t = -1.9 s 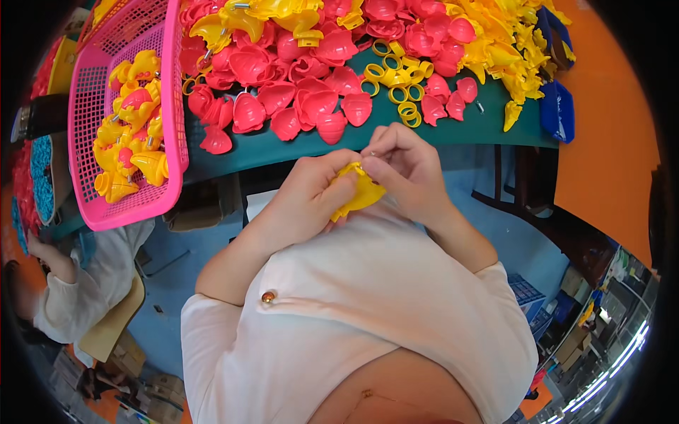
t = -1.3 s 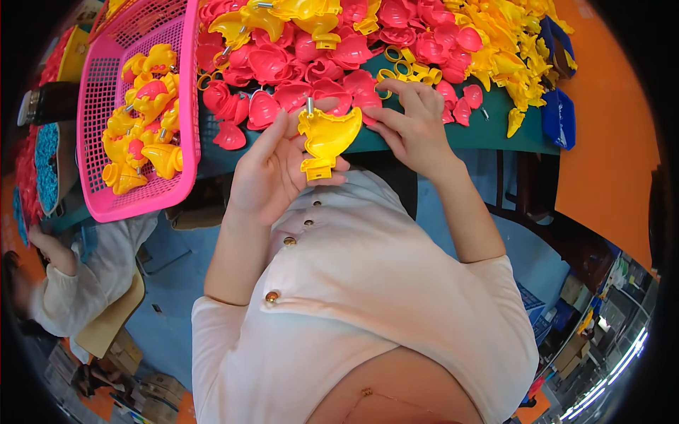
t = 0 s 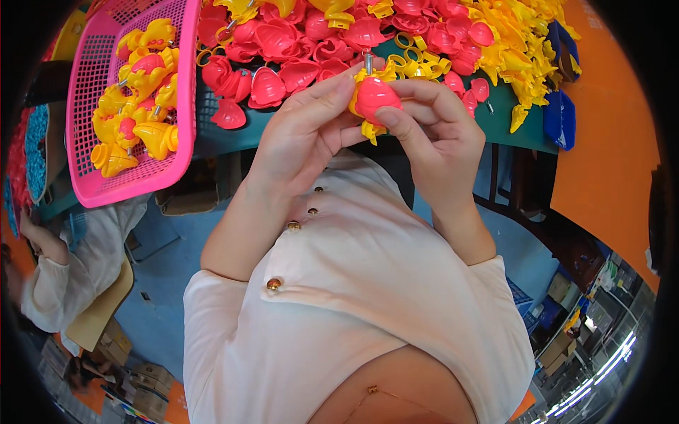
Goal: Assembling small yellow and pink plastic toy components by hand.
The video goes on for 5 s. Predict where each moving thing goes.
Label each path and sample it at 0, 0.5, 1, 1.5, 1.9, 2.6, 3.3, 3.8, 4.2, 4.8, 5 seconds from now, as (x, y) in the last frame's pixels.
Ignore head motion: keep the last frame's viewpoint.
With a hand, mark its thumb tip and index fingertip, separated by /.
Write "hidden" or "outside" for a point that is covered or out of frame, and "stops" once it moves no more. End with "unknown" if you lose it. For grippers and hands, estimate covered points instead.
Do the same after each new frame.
yellow toy half-shell with spring: (368, 106) (372, 103) (388, 137) (393, 133) (403, 121) (377, 104) (378, 123) (385, 120) (384, 107) (391, 146) (384, 150)
pink ribbed belly piece: (377, 100) (385, 108) (368, 135) (377, 133) (388, 119) (358, 106) (362, 125) (366, 122) (371, 103) (380, 143) (369, 145)
left hand: (341, 74)/(374, 66) (367, 94)/(378, 77) (354, 118)/(384, 126) (365, 118)/(384, 121) (373, 106)/(395, 109) (344, 96)/(363, 93) (346, 112)/(363, 109) (350, 109)/(373, 106) (357, 90)/(375, 87) (376, 133)/(387, 122) (359, 135)/(374, 129)
right hand: (381, 112)/(390, 85) (377, 127)/(388, 103) (479, 119)/(487, 108) (451, 64)/(459, 54) (441, 50)/(447, 40) (501, 93)/(504, 89) (458, 82)/(461, 73) (394, 38)/(392, 30) (399, 87)/(400, 75) (407, 133)/(400, 125) (407, 132)/(398, 122)

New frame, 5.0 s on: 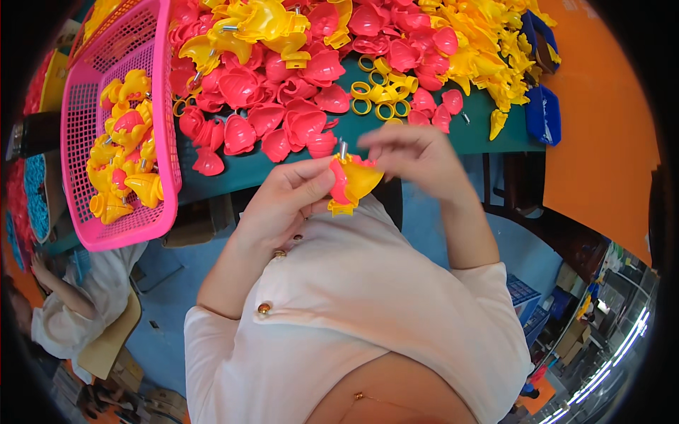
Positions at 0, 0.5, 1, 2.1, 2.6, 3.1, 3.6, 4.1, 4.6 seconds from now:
yellow toy half-shell with spring: (355, 182) (347, 152) (345, 153) (334, 151) (355, 145) (360, 136) (370, 148) (374, 124) (386, 127)
pink ribbed belly piece: (337, 182) (326, 156) (323, 156) (312, 153) (332, 148) (327, 139) (347, 146) (356, 130) (369, 131)
small pink ridged strip: (363, 161) (349, 127) (348, 127) (336, 125) (357, 121) (363, 104) (380, 121) (377, 96) (386, 94)
plain yellow toy half-shell: hidden hidden hidden hidden hidden (410, 113) (366, 101) (432, 124) (427, 130)
left hand: (327, 172)/(345, 162) (310, 145)/(335, 137) (310, 146)/(332, 137) (296, 144)/(323, 135) (319, 138)/(341, 127) (294, 118)/(356, 111) (329, 132)/(354, 127) (339, 118)/(359, 106) (360, 120)/(365, 99)
right hand: (376, 162)/(368, 153) (413, 59)/(418, 53) (476, 29)/(483, 24) (500, 72)/(503, 54) (534, 61)/(532, 54) (432, 103)/(438, 97) (371, 142)/(372, 100) (416, 197)/(437, 91) (406, 168)/(432, 96)

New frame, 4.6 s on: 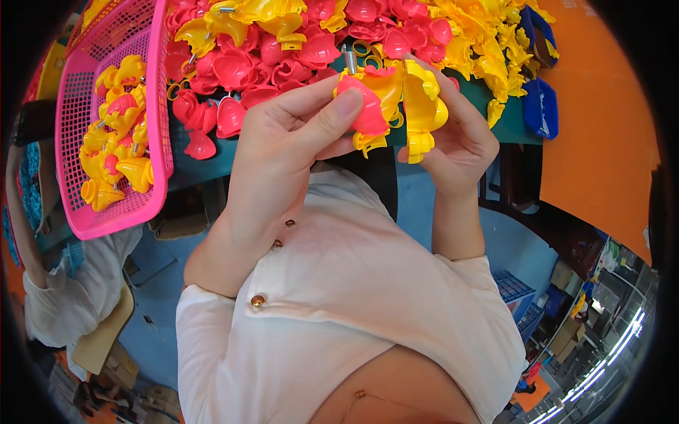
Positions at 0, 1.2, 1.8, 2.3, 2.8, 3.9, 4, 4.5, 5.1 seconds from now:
yellow toy half-shell with spring: (380, 104) (359, 119) (364, 122) (365, 118) (383, 125) (374, 116) (375, 116) (419, 137) (417, 134)
pink ribbed belly piece: (363, 107) (359, 124) (373, 122) (373, 121) (395, 130) (385, 116) (387, 116) (428, 155) (423, 155)
small pink ridged strip: (380, 71) (394, 90) hidden hidden hidden hidden hidden hidden hidden
plain yellow toy half-shell: (422, 108) (391, 116) (401, 122) (399, 115) (424, 127) (413, 119) (415, 119) (457, 140) (451, 134)
left hand: (353, 94)/(359, 77) (380, 156)/(365, 74) (372, 160)/(360, 82) (378, 144)/(375, 76) (388, 155)/(395, 82) (388, 133)/(372, 73) (390, 137)/(373, 73) (421, 183)/(422, 86) (415, 180)/(422, 87)
right hand: (401, 147)/(427, 74) (402, 137)/(391, 69) (417, 128)/(386, 85) (399, 140)/(394, 61) (431, 156)/(393, 64) (389, 192)/(412, 80) (391, 196)/(413, 82) (465, 200)/(456, 112) (453, 197)/(451, 108)

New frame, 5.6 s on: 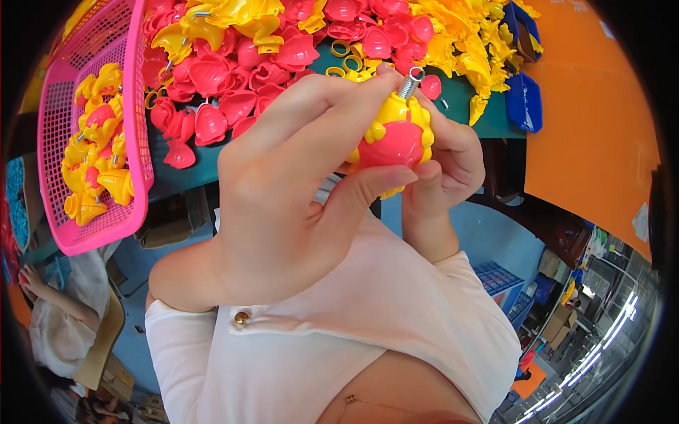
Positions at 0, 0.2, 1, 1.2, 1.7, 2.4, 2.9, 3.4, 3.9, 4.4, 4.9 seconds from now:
yellow toy half-shell with spring: (380, 127) (376, 122) (363, 121) (356, 122) (344, 117) (336, 110) (334, 76) (289, 80) (265, 102) (260, 158) (315, 173)
pink ribbed belly piece: (393, 146) (391, 136) (379, 122) (373, 124) (362, 120) (349, 111) (311, 80) (257, 86) (238, 100) (234, 164) (294, 176)
small pink ridged strip: hidden hidden hidden hidden hidden hidden (329, 50) (285, 49) (266, 71) (254, 127) (311, 133)
plain yellow toy half-shell: (421, 129) (418, 122) (403, 121) (398, 121) (388, 117) (374, 110) (397, 61) (334, 105) (325, 127) (363, 114) (387, 168)
left hand: (391, 171)/(386, 75) (392, 164)/(383, 71) (375, 183)/(361, 70) (373, 182)/(358, 69) (365, 160)/(351, 68) (362, 126)/(341, 74) (315, 78)/(319, 52) (231, 80)/(284, 39) (211, 97)/(260, 59) (221, 173)/(247, 108) (294, 200)/(289, 128)
right hand: (424, 186)/(427, 108) (424, 170)/(422, 98) (456, 88)/(367, 67) (469, 104)/(370, 74) (425, 123)/(366, 58) (366, 133)/(374, 84) (429, 69)/(415, 50) (355, 120)/(345, 104) (344, 155)/(320, 113) (358, 155)/(360, 94) (359, 235)/(400, 127)

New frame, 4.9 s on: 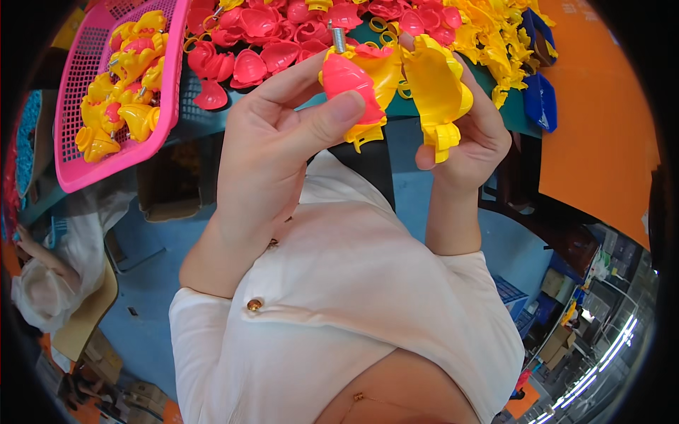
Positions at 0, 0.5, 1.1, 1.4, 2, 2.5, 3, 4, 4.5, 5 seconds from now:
yellow toy half-shell with spring: (370, 88) (365, 97) (352, 118) (358, 118) (361, 113) (388, 126) (399, 131) (285, 181) (246, 158) (273, 103)
pink ribbed belly piece: (349, 89) (357, 91) (373, 118) (380, 121) (376, 111) (405, 140) (417, 130) hidden hidden hidden
plain yellow toy half-shell: (437, 93) (420, 98) (401, 120) (410, 122) (406, 115) (433, 127) (441, 119) (298, 182) (258, 159) (287, 104)
left hand: (353, 99)/(345, 54) (365, 104)/(352, 50) (388, 147)/(364, 66) unknown
right hand: (405, 165)/(448, 60) (388, 173)/(437, 52) (382, 173)/(410, 92) (389, 176)/(419, 99) (387, 173)/(412, 86) (423, 204)/(425, 85) (434, 199)/(444, 79) (330, 140)/(298, 148) (321, 145)/(318, 140) (325, 18)/outside

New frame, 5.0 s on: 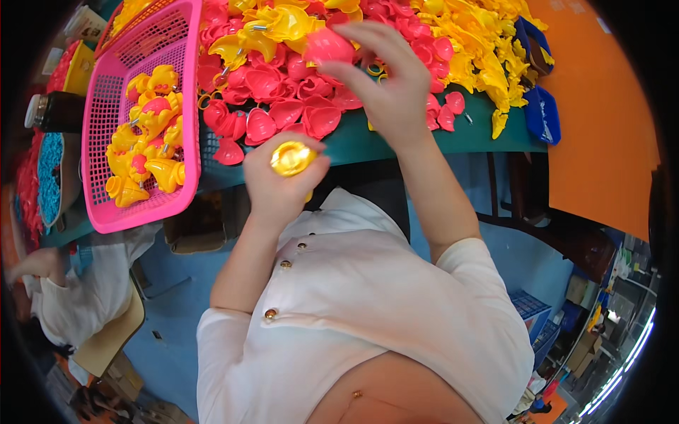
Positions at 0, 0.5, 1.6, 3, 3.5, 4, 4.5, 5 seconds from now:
yellow toy half-shell with spring: (286, 159) (300, 137) (334, 155) (160, 103) stops
plain yellow toy half-shell: (299, 159) (313, 136) (346, 155) (167, 103) stops
pink domed shell piece: (329, 48) (271, 80) stops
yellow plastic ring: (372, 124) (372, 124) (340, 154) hidden hidden hidden hidden hidden
yellow toy half-shell with spring: (286, 24) (286, 24) (286, 24) (293, 141) (314, 115) (335, 127) (353, 117) (354, 127)
pink ribbed belly piece: hidden (329, 112) (329, 112) (332, 117) (356, 117) (369, 107) (377, 115) (359, 121)
left hand: (322, 162)/(316, 151) (331, 143)/(328, 131) (348, 171)/(335, 147) (255, 122)/(293, 116) (336, 107)/(320, 102) (371, 126)/(349, 117) (314, 81)/(362, 80) (324, 84)/(371, 84)
right hand: (325, 79)/(339, 38) (379, 137)/(377, 111) (342, 179)/(340, 138) (345, 114)/(347, 102) (364, 129)/(367, 120) (398, 116)/(401, 90) (392, 119)/(391, 94) (361, 132)/(362, 108)

